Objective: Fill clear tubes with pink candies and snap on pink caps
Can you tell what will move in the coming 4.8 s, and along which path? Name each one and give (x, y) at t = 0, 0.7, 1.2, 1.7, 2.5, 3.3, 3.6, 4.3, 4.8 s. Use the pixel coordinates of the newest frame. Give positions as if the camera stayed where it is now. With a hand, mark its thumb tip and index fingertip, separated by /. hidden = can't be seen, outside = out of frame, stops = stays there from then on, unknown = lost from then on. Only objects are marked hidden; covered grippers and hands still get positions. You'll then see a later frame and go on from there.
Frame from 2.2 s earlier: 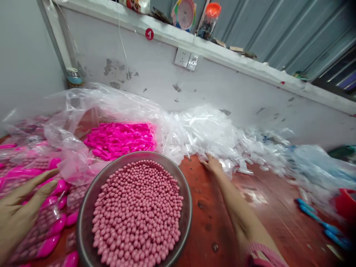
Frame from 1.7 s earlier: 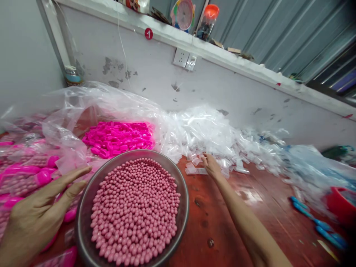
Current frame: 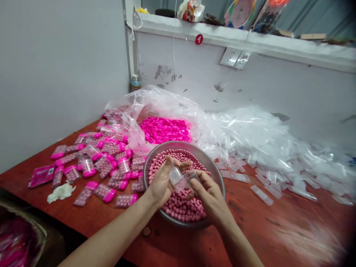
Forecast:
clear plastic tube: (175, 177) (177, 175) (179, 188) (174, 176) (168, 163) (164, 168) (171, 165) (177, 166) (176, 171)
clear plastic tube: (190, 180) (187, 179) (181, 192) (176, 183) hidden hidden hidden hidden hidden
left hand: (172, 158)/(180, 168) (187, 176)/(185, 169) (193, 193)/(188, 180) (184, 182)/(180, 151) (168, 161)/(161, 145) (157, 158)/(157, 152) (172, 169)/(170, 167) (178, 167)/(178, 164) (174, 171)/(183, 166)
right hand: (189, 181)/(187, 174) (179, 182)/(180, 177) (180, 200)/(181, 203) (171, 192)/(171, 167) (174, 171)/(170, 155) (170, 180)/(164, 168) (172, 173)/(169, 157) (183, 171)/(176, 161) (182, 178)/(180, 174)

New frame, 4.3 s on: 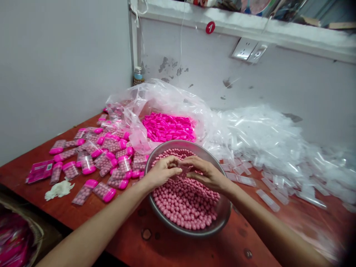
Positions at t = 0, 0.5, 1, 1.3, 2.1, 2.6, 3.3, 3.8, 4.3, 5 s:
clear plastic tube: (182, 169) (181, 174) (175, 166) (172, 162) (174, 164) (181, 168) (179, 167) (174, 160) (175, 164) (172, 170)
left hand: (183, 170)/(184, 167) (179, 174)/(189, 169) (173, 165)/(181, 159) (169, 162)/(177, 156) (169, 161)/(173, 154) (179, 173)/(186, 169) (179, 168)/(183, 168) (174, 162)/(178, 157) (176, 167)/(183, 166) (174, 167)/(180, 160)
right hand: (189, 174)/(182, 163) (187, 182)/(186, 178) (180, 156)/(180, 158) (178, 149)/(180, 152) (183, 186)/(182, 189) (185, 178)/(184, 166) (190, 153)/(190, 154) (179, 125)/(178, 124) (185, 164)/(179, 159) (194, 171)/(187, 162)

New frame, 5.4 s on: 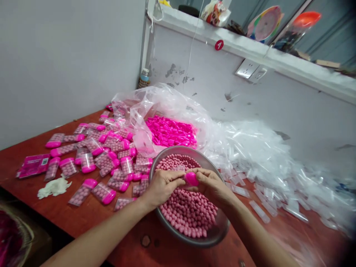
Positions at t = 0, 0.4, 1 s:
clear plastic tube: (181, 180) (178, 181) (116, 148)
pink plastic cap: (191, 179) (185, 180) (126, 143)
left hand: (186, 181)/(193, 172) (183, 180)/(191, 173) (129, 143)/(128, 136)
right hand: (197, 173)/(190, 173) (186, 174)/(185, 175) (183, 171)/(183, 167)

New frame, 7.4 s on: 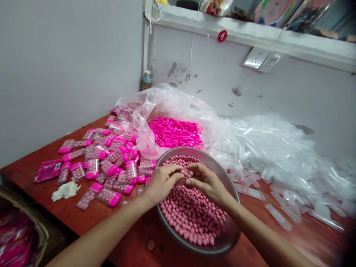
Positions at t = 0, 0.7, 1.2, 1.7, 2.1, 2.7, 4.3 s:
clear plastic tube: (186, 175) (183, 176) (179, 170) (175, 169) (180, 172) (179, 175) (179, 183)
pink plastic cap: hidden hidden (181, 131) (188, 153) (194, 169) (184, 170) (189, 182)
left hand: (183, 174)/(190, 171) (181, 176)/(185, 173) (177, 173)/(181, 168) (175, 170)/(179, 164) (177, 173)/(181, 167) (178, 173)/(182, 170) (183, 183)/(190, 174)
right hand: (188, 180)/(187, 171) (189, 142)/(188, 144) (178, 133)/(179, 131) (194, 154)/(195, 146) (197, 167)/(192, 154) (185, 177)/(180, 167) (193, 176)/(187, 172)

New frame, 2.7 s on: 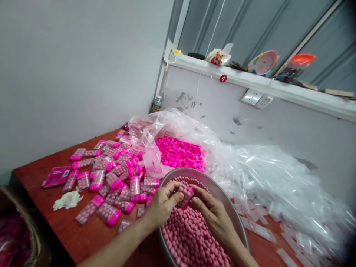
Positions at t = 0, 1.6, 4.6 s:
clear plastic tube: (184, 196) (185, 205) outside
pink plastic cap: (190, 191) (194, 204) outside
left hand: (184, 193)/(187, 191) (188, 205)/(195, 196) outside
right hand: (190, 199)/(185, 188) (198, 198)/(192, 194) outside

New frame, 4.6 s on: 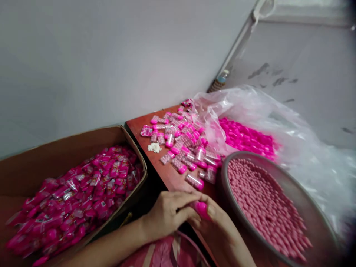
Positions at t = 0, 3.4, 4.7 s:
flat pink label packet: (147, 131) (175, 146) (219, 200)
left hand: (198, 210)/(207, 199) (178, 145)/(177, 140) (217, 196)/(219, 193)

